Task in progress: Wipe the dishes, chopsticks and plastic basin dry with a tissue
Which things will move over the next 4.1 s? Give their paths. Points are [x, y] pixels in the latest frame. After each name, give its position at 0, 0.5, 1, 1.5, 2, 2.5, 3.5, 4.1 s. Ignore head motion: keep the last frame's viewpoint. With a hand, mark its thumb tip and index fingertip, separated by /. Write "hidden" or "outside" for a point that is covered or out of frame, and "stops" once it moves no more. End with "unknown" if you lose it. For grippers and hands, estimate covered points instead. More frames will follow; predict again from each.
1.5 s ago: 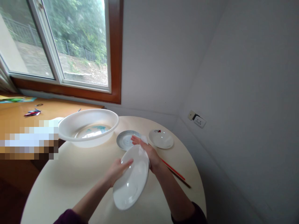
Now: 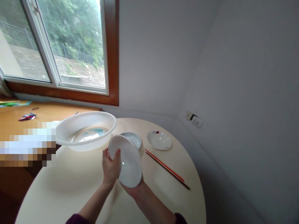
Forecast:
plain white dish: [126, 161] [128, 153] [132, 139] [132, 138] [131, 139] [131, 139] [118, 136] [118, 136]
white tissue: hidden [154, 155] [154, 173] [150, 177] [148, 179] [147, 179] [156, 142] [159, 144]
left hand: [119, 149]/[114, 148] [119, 146]/[117, 144] [123, 143]/[121, 135] [123, 142]/[122, 137] [122, 143]/[121, 137] [123, 140]/[121, 138] [120, 163]/[119, 163] [117, 167]/[117, 166]

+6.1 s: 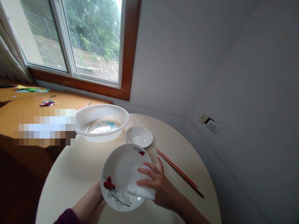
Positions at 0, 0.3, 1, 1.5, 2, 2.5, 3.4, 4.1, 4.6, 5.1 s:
white dish with red flowers: [127, 177] [131, 167] [124, 154] [132, 156] [131, 166] [133, 169] [127, 174] [131, 173] [127, 168] [118, 158]
white tissue: [140, 185] [142, 181] [131, 175] [136, 175] [148, 168] [159, 149] hidden hidden [147, 164] hidden
right hand: [144, 191]/[138, 187] [144, 183]/[140, 182] [135, 176]/[130, 171] [141, 171]/[137, 174] [152, 164]/[146, 162] [157, 150]/[151, 141] [136, 144]/[127, 152] [134, 164]/[122, 168] [147, 156]/[143, 157] unknown

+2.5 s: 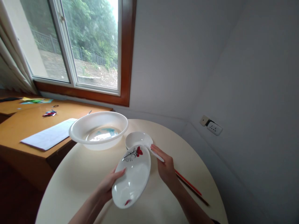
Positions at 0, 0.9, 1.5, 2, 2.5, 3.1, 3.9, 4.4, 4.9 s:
white dish with red flowers: [132, 177] [126, 182] [130, 180] [126, 176] [117, 165] [126, 169] [144, 139] [140, 141] [139, 142]
white tissue: [156, 155] hidden hidden [146, 170] hidden hidden [160, 157] [157, 158] hidden
left hand: [128, 169]/[129, 162] [128, 166]/[129, 161] [120, 160]/[120, 159] [120, 160]/[119, 158] [112, 159]/[112, 157] [113, 156]/[114, 156] [126, 163]/[128, 165] stops
right hand: [155, 155]/[149, 147] [134, 150]/[125, 158] [132, 171]/[120, 176] [146, 162]/[141, 164] unknown

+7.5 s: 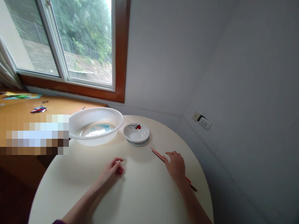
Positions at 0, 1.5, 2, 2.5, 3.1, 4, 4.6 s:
white tissue: hidden [184, 181] [170, 161] [157, 151] [148, 166] [136, 172] [140, 164]
dark brown chopstick: [172, 169] [171, 181] [160, 159] [153, 149] [147, 155] [139, 145] [131, 141]
orange chopstick: [168, 162] [169, 172] [159, 154] [150, 148] [151, 145] stops
left hand: [123, 160]/[124, 162] [121, 185]/[125, 183] [123, 178]/[127, 179] [129, 165]/[133, 167] [139, 168]/[140, 171] [137, 167]/[132, 171] [132, 160]/[131, 165]
right hand: [164, 157]/[166, 154] [166, 166]/[169, 165] [155, 153]/[158, 151] [151, 141]/[153, 140] [151, 149]/[150, 157] [138, 160]/[140, 158] [141, 161]/[140, 158]

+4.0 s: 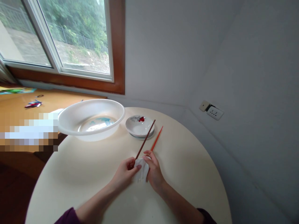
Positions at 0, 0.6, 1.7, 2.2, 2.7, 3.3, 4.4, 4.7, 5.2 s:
white tissue: [142, 169] [146, 161] [143, 156] [147, 154] [173, 140] [151, 153] [146, 158] [146, 162] [168, 144]
dark brown chopstick: [145, 140] [135, 136] [151, 146] [155, 148] [153, 153] [114, 152] [150, 151] [151, 157] [148, 161]
left hand: [143, 165]/[137, 168] [137, 157]/[136, 162] [144, 167]/[143, 172] [144, 166]/[145, 170] [140, 161]/[142, 165] [130, 153]/[132, 153] [141, 165]/[143, 174] [143, 170]/[145, 178] [142, 169]/[139, 178]
right hand: [144, 157]/[146, 154] [147, 157]/[146, 154] [139, 162]/[141, 160] [142, 159]/[145, 162] [170, 142]/[170, 141] [148, 155]/[148, 158] [143, 162]/[141, 164] [142, 164]/[144, 169] [165, 144]/[163, 147]

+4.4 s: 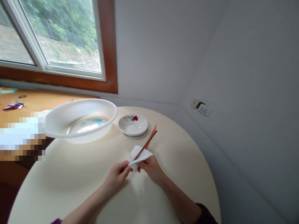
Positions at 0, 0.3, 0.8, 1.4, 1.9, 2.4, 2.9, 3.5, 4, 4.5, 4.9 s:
white tissue: [139, 157] [139, 161] [160, 142] [162, 142] [163, 147] [154, 150] [143, 166] [167, 158] [170, 152] [146, 151] [145, 152]
dark brown chopstick: [143, 149] [144, 155] [142, 160] [142, 159] [145, 161] [132, 152] [109, 159] [145, 161] [150, 168] [152, 171] [152, 171]
left hand: [134, 165]/[136, 174] [136, 169]/[138, 177] [135, 168]/[132, 178] [134, 168]/[131, 178] [136, 170]/[132, 179] [130, 162]/[131, 171] [135, 164]/[133, 168] [131, 162]/[130, 165] [131, 175]/[135, 179] [132, 178]/[136, 179] [133, 176]/[135, 178]
right hand: [135, 162]/[134, 164] [135, 163]/[137, 168] [157, 142]/[156, 145] [159, 141]/[159, 150] [162, 145]/[161, 147] [150, 153]/[149, 149] [136, 170]/[142, 173] [164, 161]/[169, 163] [167, 155]/[171, 159] [148, 151]/[142, 148] [147, 152]/[141, 151]

